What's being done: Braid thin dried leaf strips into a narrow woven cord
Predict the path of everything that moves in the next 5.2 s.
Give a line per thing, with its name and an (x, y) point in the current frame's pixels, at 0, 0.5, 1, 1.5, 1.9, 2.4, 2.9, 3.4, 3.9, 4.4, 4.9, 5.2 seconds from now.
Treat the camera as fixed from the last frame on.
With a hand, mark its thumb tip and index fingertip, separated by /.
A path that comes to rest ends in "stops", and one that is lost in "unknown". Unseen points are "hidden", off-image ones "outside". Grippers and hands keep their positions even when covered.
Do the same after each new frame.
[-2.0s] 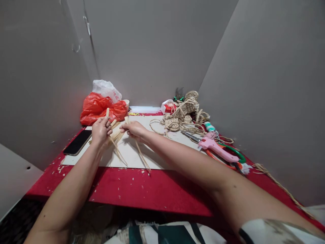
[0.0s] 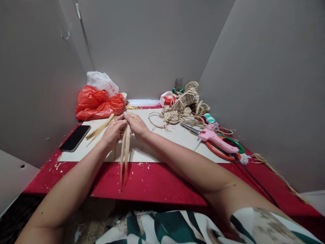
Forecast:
bunch of dried leaf strips: (126, 142) (129, 142) (128, 143) (129, 144) (119, 147) (115, 145) (115, 147) (118, 150) (117, 152) (116, 154) stops
braided straw cord: hidden hidden hidden hidden hidden hidden hidden hidden (175, 113) (184, 75) (193, 64) (186, 92)
left hand: (129, 121)/(129, 128) (130, 124)/(130, 126) (129, 122)/(130, 124) (129, 123)/(131, 123) (125, 116)/(125, 121) (126, 117)/(127, 122) (129, 119)/(129, 123) (136, 126)/(135, 130) (137, 127)/(135, 132) stops
right hand: (123, 112)/(117, 118) (118, 116)/(113, 122) (123, 117)/(124, 125) (122, 118)/(119, 122) (122, 115)/(121, 118) (123, 111)/(121, 117) (121, 114)/(126, 118) (133, 100)/(141, 109) (171, 117)/(167, 116) (185, 57)/(186, 59) (207, 35)/(203, 40) (191, 87)/(183, 85)

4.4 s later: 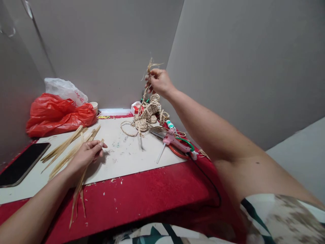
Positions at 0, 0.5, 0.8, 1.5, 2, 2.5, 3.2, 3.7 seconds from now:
braided straw cord: (146, 91) (152, 83) (150, 105) hidden hidden hidden hidden hidden
bundle of small woven baskets: (150, 113) (150, 113) (150, 113) (147, 115) (147, 108) (158, 94) (157, 107) (157, 104)
right hand: (145, 77)/(146, 80) (158, 63)/(156, 66) (153, 101)/(147, 99) (132, 124)/(130, 124) (148, 95)/(144, 95) (164, 71)/(160, 71) (155, 92)/(154, 96) (148, 113)/(147, 112)

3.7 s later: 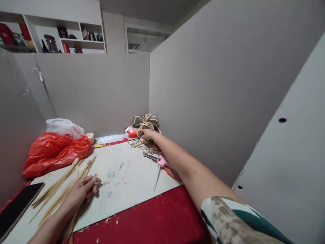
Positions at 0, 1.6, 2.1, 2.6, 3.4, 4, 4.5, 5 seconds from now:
bunch of dried leaf strips: (74, 218) (76, 215) (80, 210) (78, 216) (80, 225) (70, 192) (84, 191) (102, 195)
right hand: (141, 137)/(141, 137) (91, 189)/(91, 188) (91, 196)/(95, 185) (93, 201)/(97, 182) (91, 201)/(100, 169) (99, 180)/(100, 172) (163, 129)/(168, 133) (188, 146)/(193, 155)

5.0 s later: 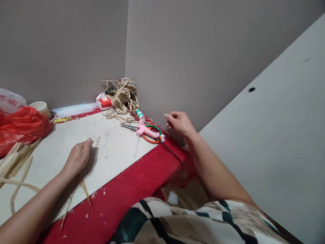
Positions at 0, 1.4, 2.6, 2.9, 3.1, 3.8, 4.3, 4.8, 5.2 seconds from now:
bunch of dried leaf strips: (79, 183) (77, 185) (77, 186) (76, 186) (71, 179) (56, 185) (64, 175) stops
green and white tube wound with thread: (140, 114) (140, 114) (134, 98) (123, 95) (103, 111) (74, 136) (71, 139) stops
left hand: (93, 141)/(86, 153) (94, 145)/(89, 155) (95, 147)/(91, 156) (94, 145)/(89, 156) (80, 141)/(83, 150) (66, 131)/(75, 134) (68, 137)/(75, 136) (73, 138)/(81, 139) (75, 141)/(82, 139)
right hand: (164, 115)/(168, 122) (140, 103)/(141, 94) (137, 105)/(135, 102) (123, 98)/(122, 99) (106, 112)/(103, 116) (70, 140)/(81, 138) (79, 133)/(84, 136) (74, 136)/(84, 139) (77, 135)/(84, 138)

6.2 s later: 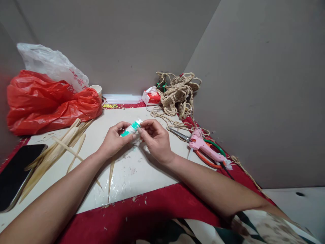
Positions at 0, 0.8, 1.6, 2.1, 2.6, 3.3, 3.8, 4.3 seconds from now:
bunch of dried leaf strips: (112, 168) (111, 169) (111, 172) (113, 161) (111, 166) stops
green and white tube wound with thread: (131, 130) (122, 124) (126, 127) (119, 126) (124, 131) (129, 130) (127, 130) (131, 134)
left hand: (137, 136)/(134, 129) (132, 131)/(125, 120) (126, 136)/(130, 123) (124, 120)/(127, 124) (125, 121)/(132, 128) (128, 124)/(133, 129) (127, 123)/(131, 132) (130, 126)/(133, 135)
right hand: (139, 130)/(141, 127) (132, 138)/(126, 131) (130, 143)/(125, 140) (141, 129)/(142, 140) (137, 125)/(134, 120) (146, 121)/(142, 126) (137, 131)/(140, 133) (135, 135)/(133, 135)

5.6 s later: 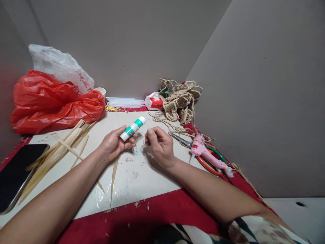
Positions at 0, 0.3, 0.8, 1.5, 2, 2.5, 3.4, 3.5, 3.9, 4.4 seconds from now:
green and white tube wound with thread: (133, 129) (132, 129) (133, 130) (135, 131) (138, 134) (137, 134) (131, 128) (130, 128) stops
left hand: (128, 127)/(134, 130) (128, 126)/(134, 133) (131, 125)/(136, 135) (133, 125)/(140, 136) (135, 128)/(136, 144) (134, 128)/(137, 144) (127, 122)/(136, 132) (127, 121)/(137, 132) (130, 123)/(133, 131) (126, 122)/(138, 134)
right hand: (148, 132)/(147, 138) (142, 133)/(143, 134) (144, 132)/(145, 131) (147, 131)/(146, 134) (142, 136)/(140, 135) (142, 135)/(141, 137) (147, 129)/(144, 134) (145, 130)/(143, 135) (145, 130)/(145, 133) (143, 133)/(142, 136)

